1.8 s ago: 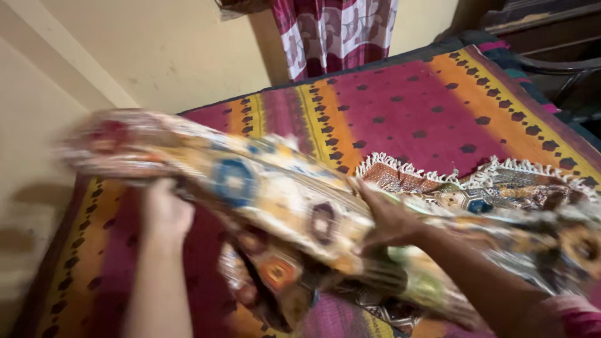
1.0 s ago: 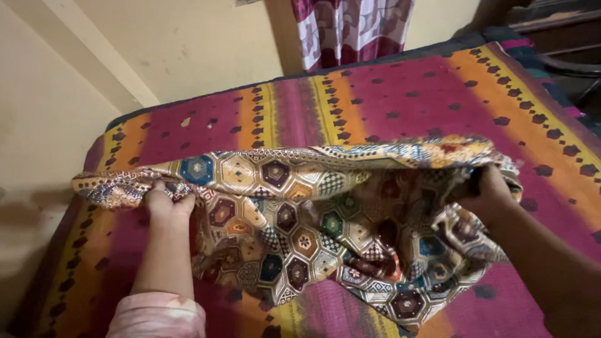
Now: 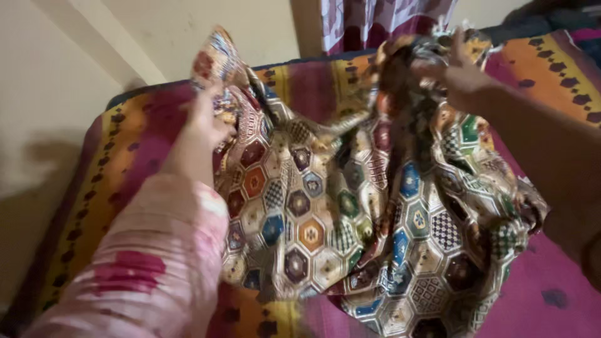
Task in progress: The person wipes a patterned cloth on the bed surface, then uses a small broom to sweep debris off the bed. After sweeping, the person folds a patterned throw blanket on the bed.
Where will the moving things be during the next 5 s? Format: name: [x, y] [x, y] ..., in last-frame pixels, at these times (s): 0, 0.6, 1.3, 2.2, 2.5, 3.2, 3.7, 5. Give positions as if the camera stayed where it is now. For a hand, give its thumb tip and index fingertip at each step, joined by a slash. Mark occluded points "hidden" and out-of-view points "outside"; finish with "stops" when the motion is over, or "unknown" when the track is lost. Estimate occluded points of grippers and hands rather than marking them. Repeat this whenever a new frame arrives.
hexagon-patterned fringed cloth: [357, 202] [353, 200] [367, 199] [340, 215] [368, 201] [333, 219] [328, 211] [369, 225]
left hand: [222, 88]/[222, 89] [275, 257]/[277, 259] [220, 239]/[239, 223] [459, 317]/[425, 256] [347, 166]/[361, 154] [442, 313]/[408, 280] [435, 230]/[437, 233] [533, 191]/[503, 175]
right hand: [426, 74]/[449, 45] [414, 337]/[422, 296] [515, 265]/[495, 251] outside outside [579, 245]/[542, 218] [490, 322]/[478, 292] outside

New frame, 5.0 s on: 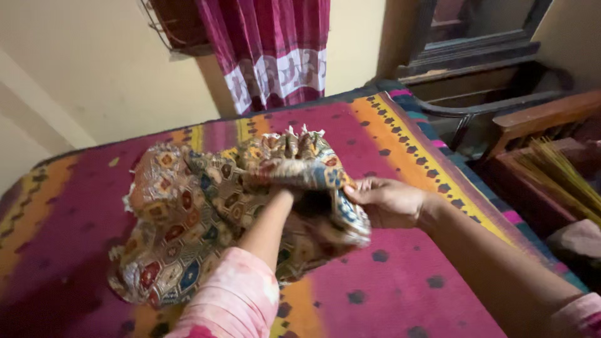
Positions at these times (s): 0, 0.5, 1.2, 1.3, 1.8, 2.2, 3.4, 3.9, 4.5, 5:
hexagon-patterned fringed cloth: [239, 216] [273, 205] [259, 210] [254, 214] [234, 215] [238, 213] [252, 222] [302, 223] [305, 205] [312, 167]
left hand: [306, 162]/[301, 160] [294, 194]/[289, 195] [200, 175]/[210, 173] [249, 185]/[217, 170] [272, 121]/[280, 105] [234, 104]/[246, 104] [349, 199]/[348, 208] [453, 196]/[464, 197] [373, 169]/[378, 165] [386, 127]/[364, 140]
right hand: [350, 188]/[340, 198] [427, 157]/[401, 159] [409, 161]/[408, 161] [389, 153]/[385, 147] [308, 181]/[317, 128] [328, 196]/[326, 214] [392, 266]/[350, 241] [418, 183]/[425, 179] [411, 124]/[406, 118] [420, 179]/[403, 162]

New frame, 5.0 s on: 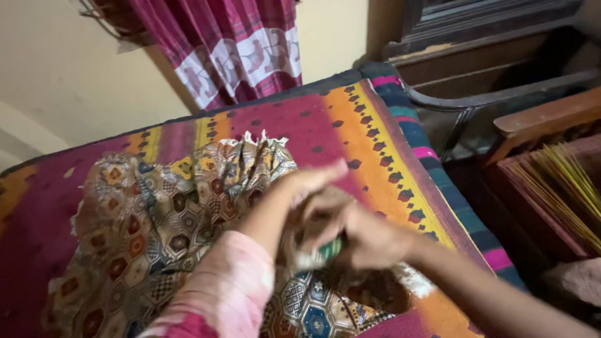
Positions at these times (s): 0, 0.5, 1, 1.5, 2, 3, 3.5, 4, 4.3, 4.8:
hexagon-patterned fringed cloth: [211, 235] [233, 219] [239, 221] [252, 198] [260, 219] [290, 195] [274, 219] [245, 231] [218, 251] [157, 280]
left hand: [331, 157]/[312, 166] [311, 160]/[315, 164] [306, 181]/[306, 195] [331, 152]/[325, 163] [336, 320]/[328, 289] [389, 258]/[377, 223] [357, 240]/[343, 228] [276, 249]/[280, 252] [216, 269]/[226, 269] [107, 279]/[122, 279]
right hand: [332, 269]/[301, 256] [359, 235]/[357, 201] [402, 260]/[405, 259] [372, 176]/[383, 159] [390, 260]/[390, 254] [536, 236]/[551, 229] [397, 247]/[403, 225] [305, 267]/[310, 259] [255, 293]/[271, 278] [167, 311]/[188, 291]

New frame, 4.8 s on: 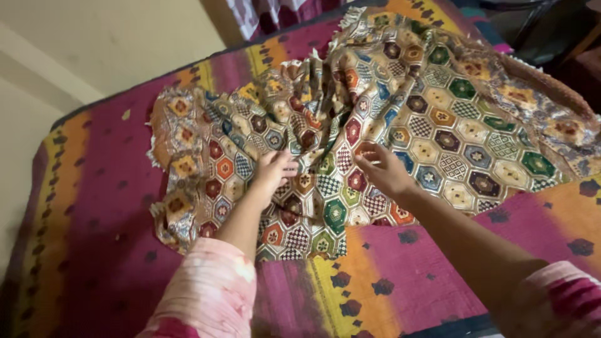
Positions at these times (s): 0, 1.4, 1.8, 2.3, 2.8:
hexagon-patterned fringed cloth: [333, 146] [258, 161] [273, 162] [294, 153] [279, 165]
left hand: [287, 151]/[291, 157] [164, 204]/[170, 202] [179, 202]/[179, 203] [187, 204]/[168, 189] [187, 193]/[185, 203]
right hand: [359, 160]/[361, 153] [222, 225]/[236, 216] [217, 229]/[239, 213] [224, 248]/[237, 231] [190, 263]/[196, 258]

